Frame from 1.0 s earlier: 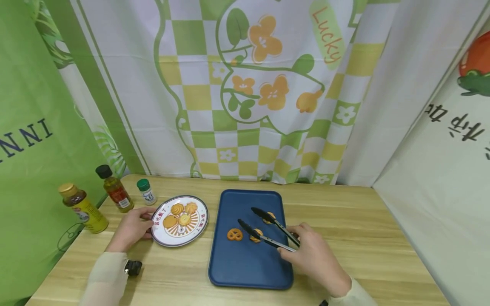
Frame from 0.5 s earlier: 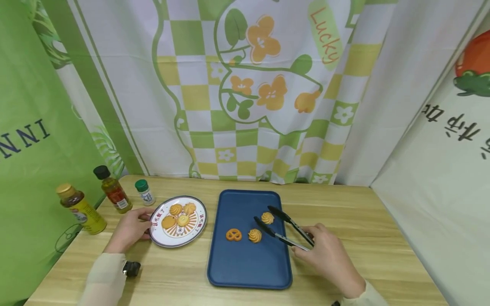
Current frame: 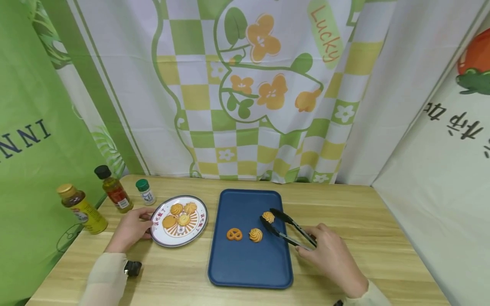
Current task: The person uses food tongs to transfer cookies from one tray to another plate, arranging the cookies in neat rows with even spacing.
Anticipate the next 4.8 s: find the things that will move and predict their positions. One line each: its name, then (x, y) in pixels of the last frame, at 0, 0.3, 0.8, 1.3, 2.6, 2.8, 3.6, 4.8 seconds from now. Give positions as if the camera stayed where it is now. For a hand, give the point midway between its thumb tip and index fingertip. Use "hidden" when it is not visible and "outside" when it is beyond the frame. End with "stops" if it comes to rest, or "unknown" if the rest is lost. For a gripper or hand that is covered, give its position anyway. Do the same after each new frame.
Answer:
black-tipped metal tongs: (292, 232) (293, 232) (288, 229) (274, 224) (223, 221) (221, 222) (227, 226) (260, 245)
round swirl cookie: (268, 217) (268, 217) (263, 213) (248, 209) (200, 214) (196, 216) stops
right hand: (302, 239) (302, 238) (298, 235) (282, 229) (235, 226) (234, 227) (239, 230) (270, 249)

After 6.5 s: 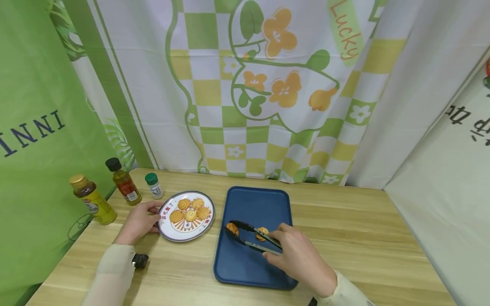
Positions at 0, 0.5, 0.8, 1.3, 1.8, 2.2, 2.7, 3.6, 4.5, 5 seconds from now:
black-tipped metal tongs: (260, 239) (262, 240) (257, 235) (225, 231) (205, 230) (200, 231) (204, 229) (238, 236) (273, 241) (287, 247)
pretzel-shaped cookie: (233, 229) (239, 228) (232, 223) (200, 222) (182, 224) (178, 228) stops
right hand: (268, 245) (272, 244) (266, 240) (235, 235) (216, 234) (211, 233) (215, 231) (249, 241) (284, 248) (299, 256)

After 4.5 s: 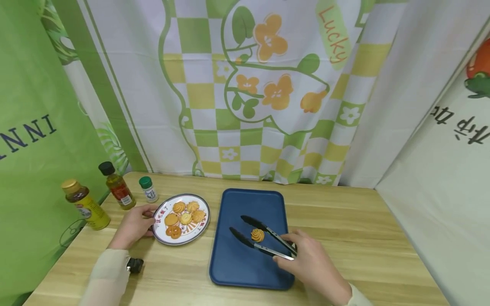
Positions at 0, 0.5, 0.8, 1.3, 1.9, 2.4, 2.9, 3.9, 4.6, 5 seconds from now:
black-tipped metal tongs: (268, 241) (282, 247) (286, 250) (286, 252) (278, 246) (268, 240) (242, 234) (215, 236) (219, 236) (228, 238)
round swirl cookie: (257, 235) (257, 235) (257, 235) (258, 234) (251, 229) (241, 224) (214, 222) (190, 228) stops
right hand: (279, 248) (294, 255) (297, 258) (298, 261) (291, 253) (280, 246) (253, 240) (228, 241) (234, 243) (246, 248)

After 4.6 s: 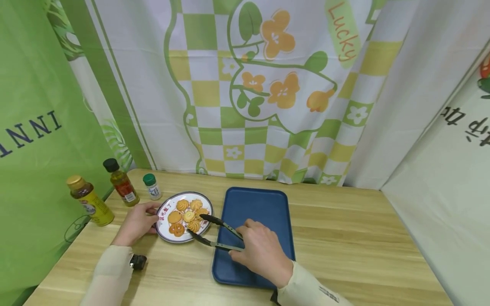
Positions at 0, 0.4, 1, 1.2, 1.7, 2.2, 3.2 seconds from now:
black-tipped metal tongs: (223, 235) (232, 237) (279, 228) (294, 224) (332, 226) (342, 229) (344, 236)
right hand: (238, 243) (249, 248) (290, 235) (305, 231) (342, 231) (353, 236) (349, 252)

